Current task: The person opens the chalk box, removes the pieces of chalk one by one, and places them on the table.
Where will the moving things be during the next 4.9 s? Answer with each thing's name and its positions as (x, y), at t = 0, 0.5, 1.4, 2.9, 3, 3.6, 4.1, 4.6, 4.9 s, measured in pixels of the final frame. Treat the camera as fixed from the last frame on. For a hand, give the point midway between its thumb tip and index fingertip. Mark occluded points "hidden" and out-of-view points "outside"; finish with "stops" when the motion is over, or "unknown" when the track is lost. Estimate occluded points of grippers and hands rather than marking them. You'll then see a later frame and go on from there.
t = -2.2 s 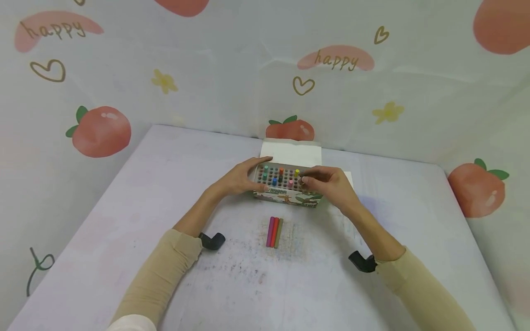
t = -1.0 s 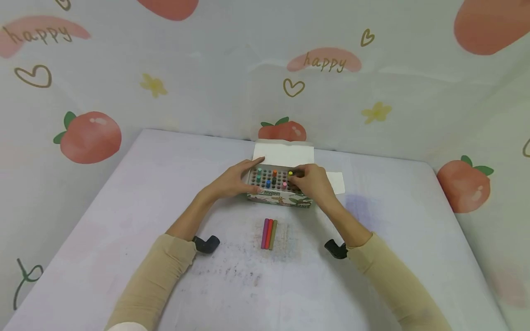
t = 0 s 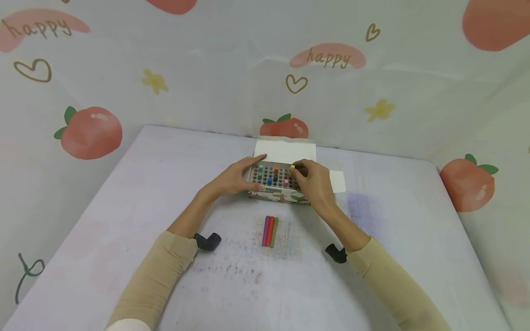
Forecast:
yellow chalk stick: (292, 169) (293, 168) (295, 182) (281, 231) stops
right hand: (288, 170) (291, 164) (296, 173) (279, 218) (278, 220) (278, 222) (280, 215) (285, 193) (288, 185)

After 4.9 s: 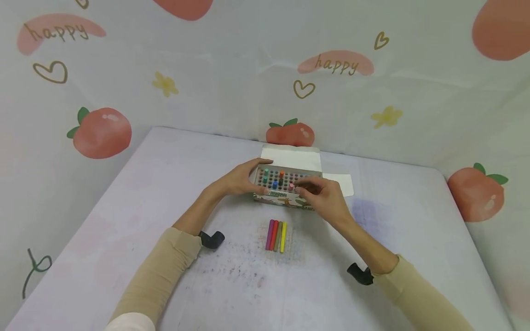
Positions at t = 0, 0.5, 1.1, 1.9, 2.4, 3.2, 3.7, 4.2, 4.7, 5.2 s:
light pink chalk stick: (291, 187) (291, 187) (292, 187) (291, 184) (295, 180) (299, 197) (298, 214) (293, 228) (290, 236) (290, 238)
right hand: (294, 189) (291, 186) (288, 189) (288, 180) (296, 171) (300, 184) (297, 201) (292, 213) (288, 221) (289, 225)

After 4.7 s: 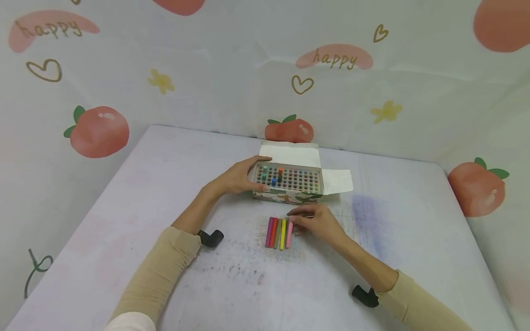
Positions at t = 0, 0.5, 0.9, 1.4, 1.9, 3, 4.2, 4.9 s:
right hand: (287, 218) (288, 223) (290, 221) (290, 207) (292, 185) (285, 167) (278, 171) (281, 164)

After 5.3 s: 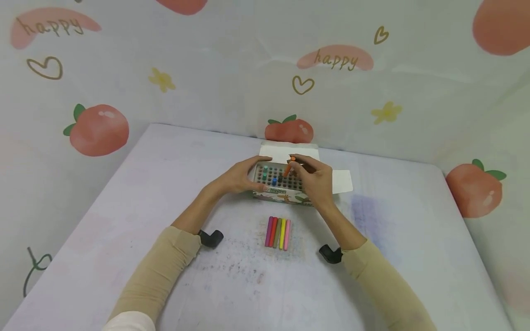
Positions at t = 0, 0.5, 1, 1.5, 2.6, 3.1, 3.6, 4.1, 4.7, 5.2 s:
orange chalk stick: (289, 166) (295, 176) (299, 191) (300, 207) (295, 233) stops
right hand: (289, 160) (296, 167) (299, 179) (299, 194) (292, 220) (293, 222) (294, 220) (291, 208) (289, 188) (289, 177)

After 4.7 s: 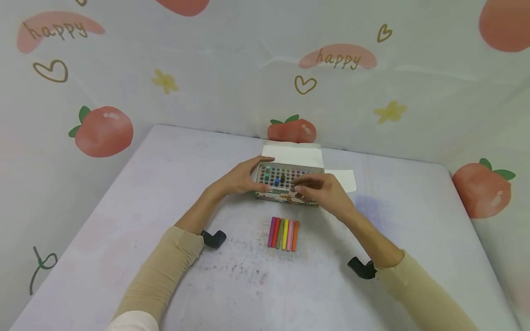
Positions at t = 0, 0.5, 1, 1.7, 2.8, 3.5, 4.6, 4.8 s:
dark gray chalk stick: (282, 179) (282, 179) (282, 179) (284, 179) (285, 175) (290, 172) (317, 185) (317, 196)
right hand: (292, 188) (291, 177) (286, 177) (281, 180) (281, 174) (290, 165) (318, 173) (317, 182)

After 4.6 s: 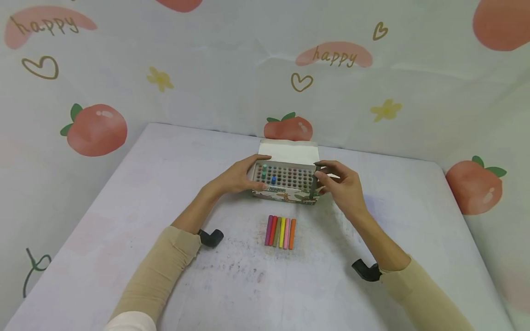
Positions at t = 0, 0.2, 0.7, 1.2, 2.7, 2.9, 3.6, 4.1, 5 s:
dark gray chalk stick: (315, 182) (315, 193) (309, 220) (304, 229) (296, 236) stops
right hand: (315, 170) (314, 179) (307, 204) (301, 217) (299, 218) (299, 209) (294, 181) (284, 174) (274, 180)

